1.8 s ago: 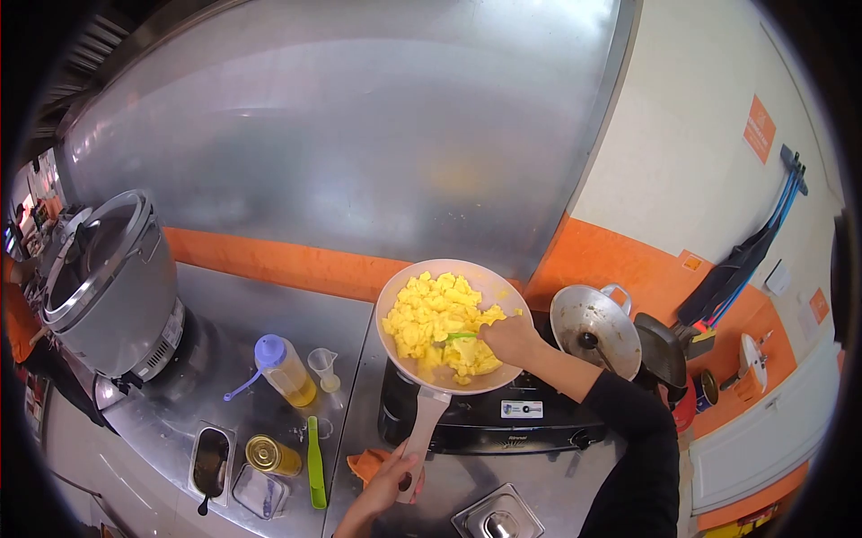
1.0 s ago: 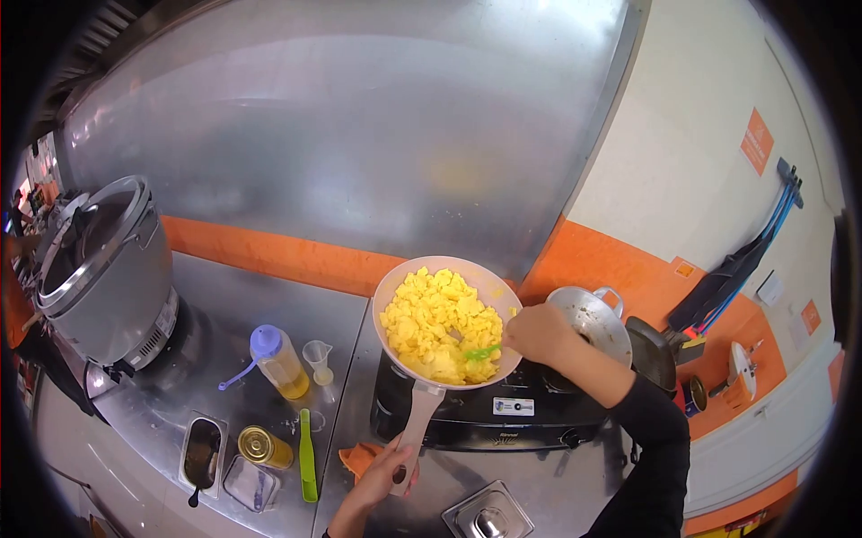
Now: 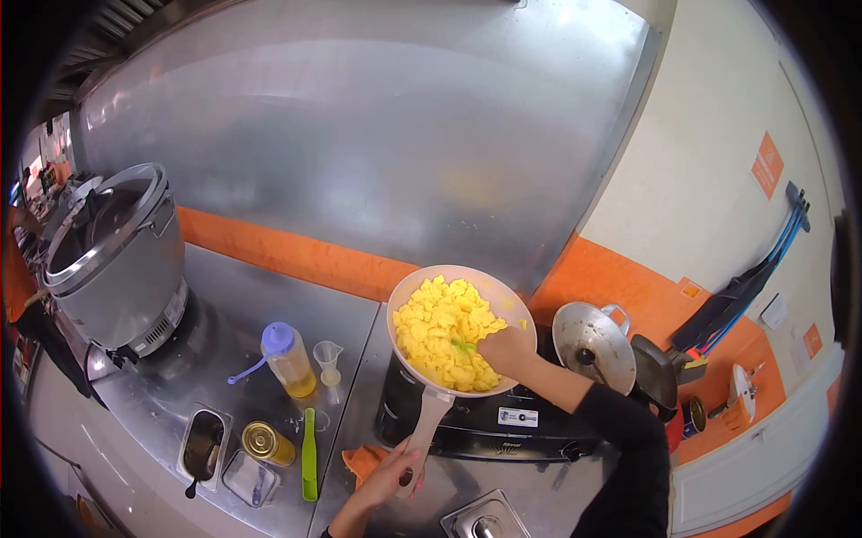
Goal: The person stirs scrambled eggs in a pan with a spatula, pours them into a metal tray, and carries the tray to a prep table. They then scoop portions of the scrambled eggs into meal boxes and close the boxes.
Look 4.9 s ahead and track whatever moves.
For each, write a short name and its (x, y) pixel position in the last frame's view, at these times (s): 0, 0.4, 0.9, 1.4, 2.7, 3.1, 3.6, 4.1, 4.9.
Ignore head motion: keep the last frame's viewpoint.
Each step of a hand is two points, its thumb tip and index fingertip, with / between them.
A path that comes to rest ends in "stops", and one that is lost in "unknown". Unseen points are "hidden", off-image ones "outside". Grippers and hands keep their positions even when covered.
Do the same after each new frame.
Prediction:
small green spatula: (466, 347) (428, 362) (461, 313) (447, 284) (444, 314) (452, 332) (426, 327) (479, 317) (463, 346)
left hand: (417, 451)/(426, 439) (418, 452)/(427, 437) (417, 451)/(425, 437) (417, 451)/(426, 437) (418, 453)/(426, 436) (417, 451)/(427, 436) (418, 453)/(426, 439) (393, 465)/(403, 467) (440, 452)/(426, 458)
right hand: (488, 354)/(491, 352) (452, 367)/(464, 368) (476, 326)/(483, 331) (468, 288)/(472, 290) (467, 331)/(473, 334) (476, 340)/(482, 341) (453, 343)/(455, 344) (512, 314)/(516, 318) (489, 353)/(494, 354)

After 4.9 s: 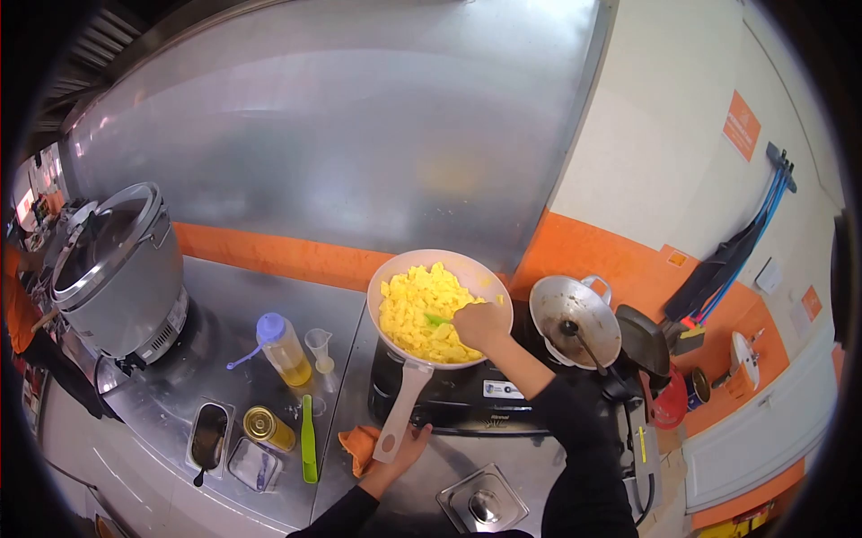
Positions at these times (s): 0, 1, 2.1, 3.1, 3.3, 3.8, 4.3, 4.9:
beige frying pan: (440, 309) (440, 309) (440, 309) (439, 317) (438, 319) (406, 298) (453, 479) hidden
small green spatula: (439, 320) (470, 350) (521, 378) (514, 389) (514, 389) (514, 389) hidden hidden
scrambled eggs: (427, 313) (444, 322) (448, 321) (421, 319) (418, 324) (383, 363) outside hidden
left hand: (428, 426)/(416, 434) (434, 424)/(419, 438) (385, 376)/(409, 398) (442, 424)/(459, 427) (455, 442)/(466, 435) (533, 537)/(525, 494) (714, 432)/(688, 426) unknown
right hand: (463, 324)/(468, 325) (493, 345)/(504, 348) (532, 408)/(535, 405) (429, 408)/(423, 418) (432, 420)/(428, 427) (469, 485)/(464, 487) (653, 462)/(630, 469) unknown

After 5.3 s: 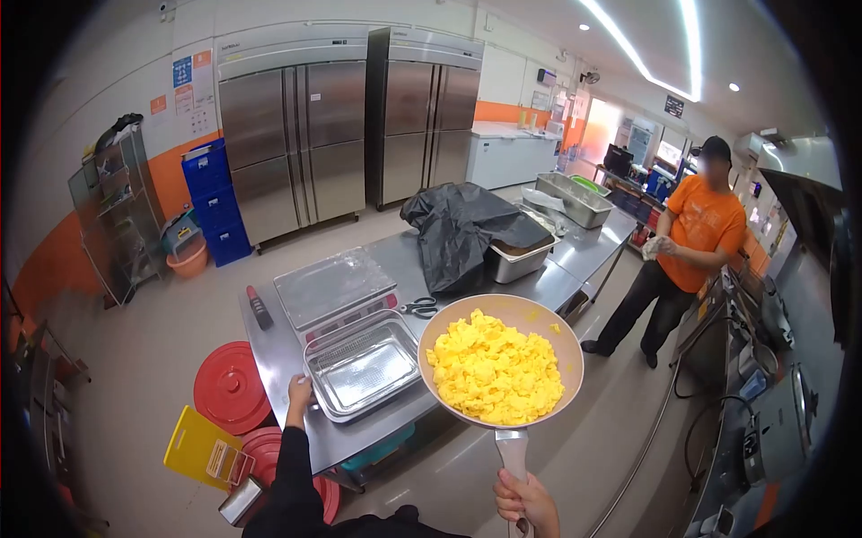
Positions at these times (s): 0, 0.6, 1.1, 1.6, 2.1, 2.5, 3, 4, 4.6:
beige frying pan: (501, 360) (491, 351) (484, 337) (485, 338) (513, 355) (510, 349) (517, 354) (534, 342) (526, 347)
scrambled eggs: (494, 369) (489, 358) (482, 346) (484, 346) (507, 368) (499, 369) (506, 379) stops
metal tray with mesh insert: (365, 364) (384, 382) (383, 374) (507, 392) stops
left hand: (309, 375)/(307, 378) (363, 442)/(355, 441) (359, 400)/(348, 393) (511, 419)/(538, 425) (576, 428)/(577, 422) (578, 414)/(576, 407) (583, 411)/(583, 403) (602, 407)/(605, 399) (596, 410)/(599, 402)
right hand: (506, 472)/(514, 488) (518, 446)/(527, 456) (526, 424)/(536, 431) (523, 425)/(527, 429) (555, 441)/(553, 446) (555, 428)/(559, 435) (571, 426)/(565, 415) (580, 418)/(578, 415) (577, 424)/(574, 418)

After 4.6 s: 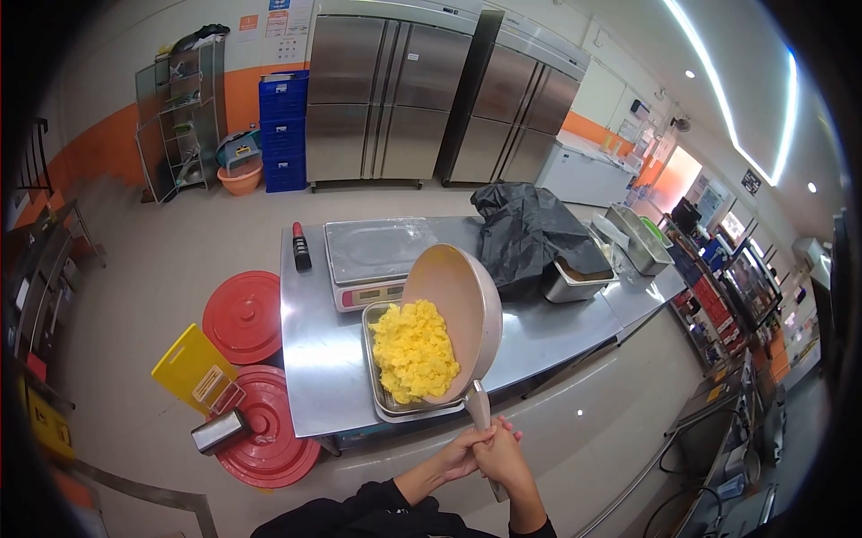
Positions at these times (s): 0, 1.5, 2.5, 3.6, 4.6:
beige frying pan: (448, 324) (472, 322) (458, 322) (460, 308) (455, 303)
right hand: (473, 435)/(478, 429) (489, 438)/(495, 432) (478, 430)/(485, 422) stops

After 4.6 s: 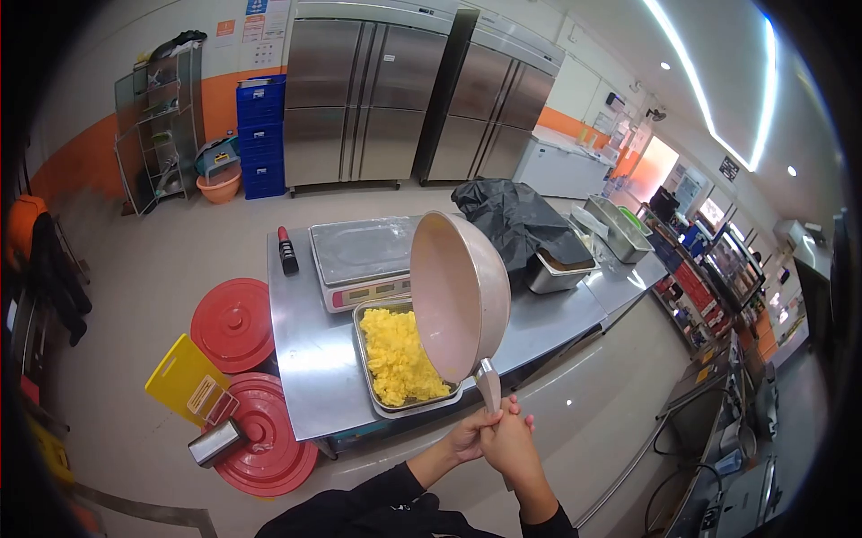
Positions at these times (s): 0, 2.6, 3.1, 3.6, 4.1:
scrambled eggs: (400, 359) (400, 359) (400, 359) (437, 354) (496, 354)
metal tray with mesh insert: (405, 358) (405, 358) (403, 361) (436, 356) (492, 355)

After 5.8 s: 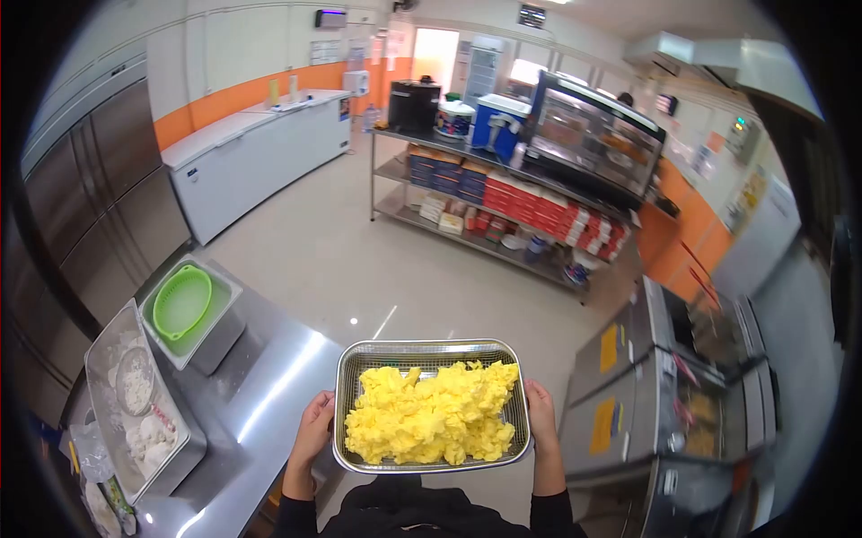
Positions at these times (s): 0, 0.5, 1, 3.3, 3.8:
scrambled eggs: (430, 414) (424, 222) (366, 159) (445, 89) (490, 94)
metal tray with mesh insert: (431, 406) (423, 222) (365, 150) (446, 89) (491, 93)
left hand: (333, 403)/(341, 407) (369, 210)/(373, 214) (330, 167)/(333, 169) (433, 84)/(434, 86) (482, 89)/(484, 92)
right hand: (528, 385)/(514, 390) (478, 209)/(471, 213) (392, 143)/(389, 146) (455, 89)/(454, 90) (499, 95)/(498, 96)

